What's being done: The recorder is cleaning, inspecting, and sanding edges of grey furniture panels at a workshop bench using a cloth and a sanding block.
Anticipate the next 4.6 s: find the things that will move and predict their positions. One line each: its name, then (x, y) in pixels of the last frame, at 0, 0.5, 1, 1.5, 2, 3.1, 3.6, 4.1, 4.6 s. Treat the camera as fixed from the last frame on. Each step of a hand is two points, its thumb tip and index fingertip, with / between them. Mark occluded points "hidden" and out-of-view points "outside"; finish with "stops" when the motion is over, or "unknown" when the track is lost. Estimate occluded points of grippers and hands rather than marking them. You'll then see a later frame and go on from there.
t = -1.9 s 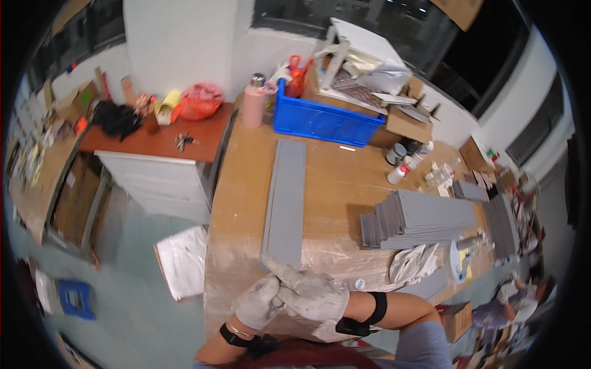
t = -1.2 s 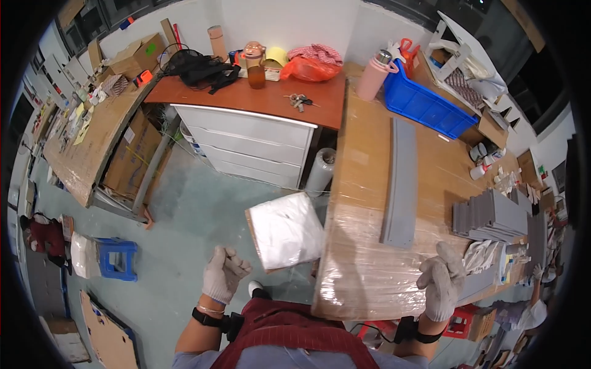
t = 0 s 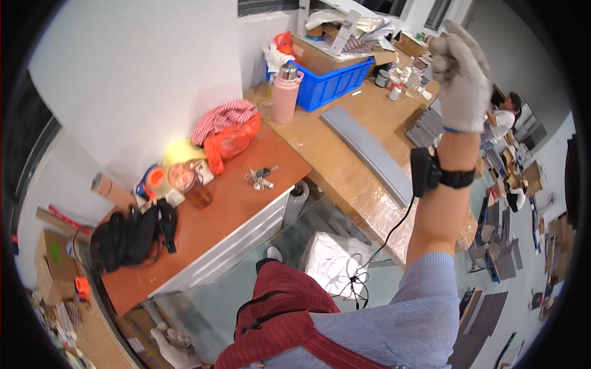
white cloth: (367, 28) (367, 28) (367, 31) (343, 84) (162, 284) hidden hidden hidden hidden
left hand: (150, 331)/(161, 326) (176, 255)/(188, 260) (195, 248)/(205, 251) (191, 235)/(205, 239) (207, 345)/(216, 337) outside outside outside outside
right hand: (456, 39)/(446, 24) (365, 41)/(365, 40) (356, 48)/(361, 55) (359, 69)/(356, 67) (152, 252)/(145, 245) unknown

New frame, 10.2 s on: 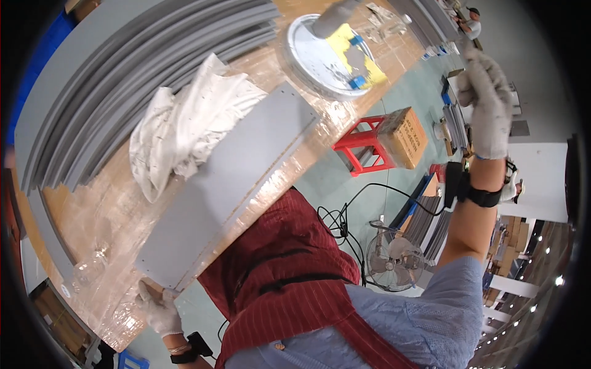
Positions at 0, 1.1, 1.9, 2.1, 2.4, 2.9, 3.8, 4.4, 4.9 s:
grey furniture panel: (226, 184) (226, 184) (226, 184) (204, 180) (204, 181) (219, 187) (198, 223) (194, 227) (221, 187)
small sandpaper piece: (465, 46) (353, 112) (283, 93) hidden hidden hidden (226, 165) (277, 148) (321, 135)
left hand: (163, 294)/(140, 283) (178, 280)/(153, 274) (189, 280)/(168, 274) (187, 277)/(167, 269) (186, 276)/(168, 273) (190, 283)/(183, 274) (166, 270)/(162, 255) (165, 287)/(160, 277) (162, 278)/(157, 264)
right hand: (473, 61)/(464, 54) (362, 122)/(358, 111) (291, 97)/(285, 85) (287, 83)/(290, 71) (305, 86)/(299, 79) (311, 94)/(303, 84) (229, 173)/(236, 156) (236, 170)/(237, 161) (320, 144)/(318, 134)

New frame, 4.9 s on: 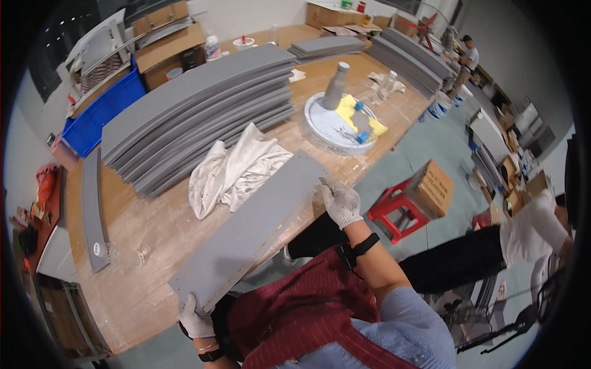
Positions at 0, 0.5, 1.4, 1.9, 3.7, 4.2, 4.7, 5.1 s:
grey furniture panel: (251, 229) (233, 248) (224, 253) (220, 254) (234, 254) (230, 248) (222, 254) (232, 252)
small sandpaper piece: (325, 182) hidden hidden (253, 221) hidden hidden hidden hidden
left hand: (188, 295)/(187, 287) (192, 310)/(194, 306) (193, 294)/(195, 287) (188, 294)/(192, 288) (194, 293)/(196, 286) (180, 308)/(180, 301) (187, 296)/(188, 289) (189, 293)/(191, 286)
right hand: (325, 188)/(324, 182) (280, 182)/(280, 177) (284, 182)/(283, 174) (257, 223)/(254, 218) (278, 197)/(279, 190) (286, 181)/(286, 175) (295, 170)/(293, 160) (295, 170)/(293, 162)

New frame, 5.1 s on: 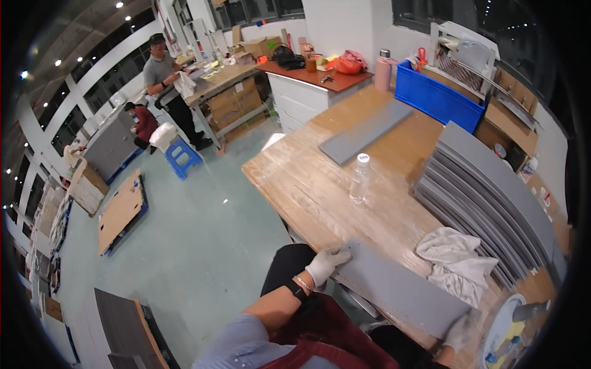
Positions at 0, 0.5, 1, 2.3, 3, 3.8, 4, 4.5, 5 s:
grey furniture panel: (402, 292) (404, 292) (403, 295) (399, 281) (389, 273) (390, 275) (390, 275) (398, 284) (401, 305)
small sandpaper piece: hidden (457, 303) (437, 302) (400, 271) (382, 261) (360, 248) (334, 262) (351, 265) (373, 276)
left hand: (349, 255)/(354, 254) (337, 250)/(342, 246) (340, 252)/(345, 248) (333, 275)/(356, 254) (330, 277)/(353, 255) (332, 280)/(352, 253) (330, 280)/(352, 252) (318, 233)/(352, 255) (326, 269)/(334, 261)
right hand: (467, 318)/(472, 312) (453, 310)/(456, 306) (429, 309)/(431, 305) (384, 282)/(396, 272) (356, 258)/(357, 248) (361, 264)/(360, 247) (340, 270)/(340, 255) (347, 274)/(345, 268) (360, 294)/(365, 289)

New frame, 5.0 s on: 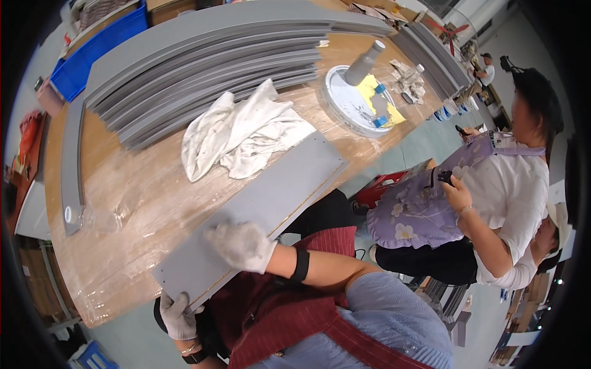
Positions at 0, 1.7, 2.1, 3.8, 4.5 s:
grey furniture panel: (254, 214) (253, 208) (242, 205) (215, 232) (217, 233)
small sandpaper piece: (209, 231) (366, 148) (213, 228) hidden hidden
left hand: (184, 294)/(178, 278) (178, 301)/(166, 282) (146, 273)/(155, 262) (169, 270)/(165, 249) (149, 272)/(162, 247)
right hand: (226, 253)/(223, 244) (367, 157)/(366, 148) (232, 230)/(225, 221) (215, 211)/(213, 200) (212, 211)/(206, 199)

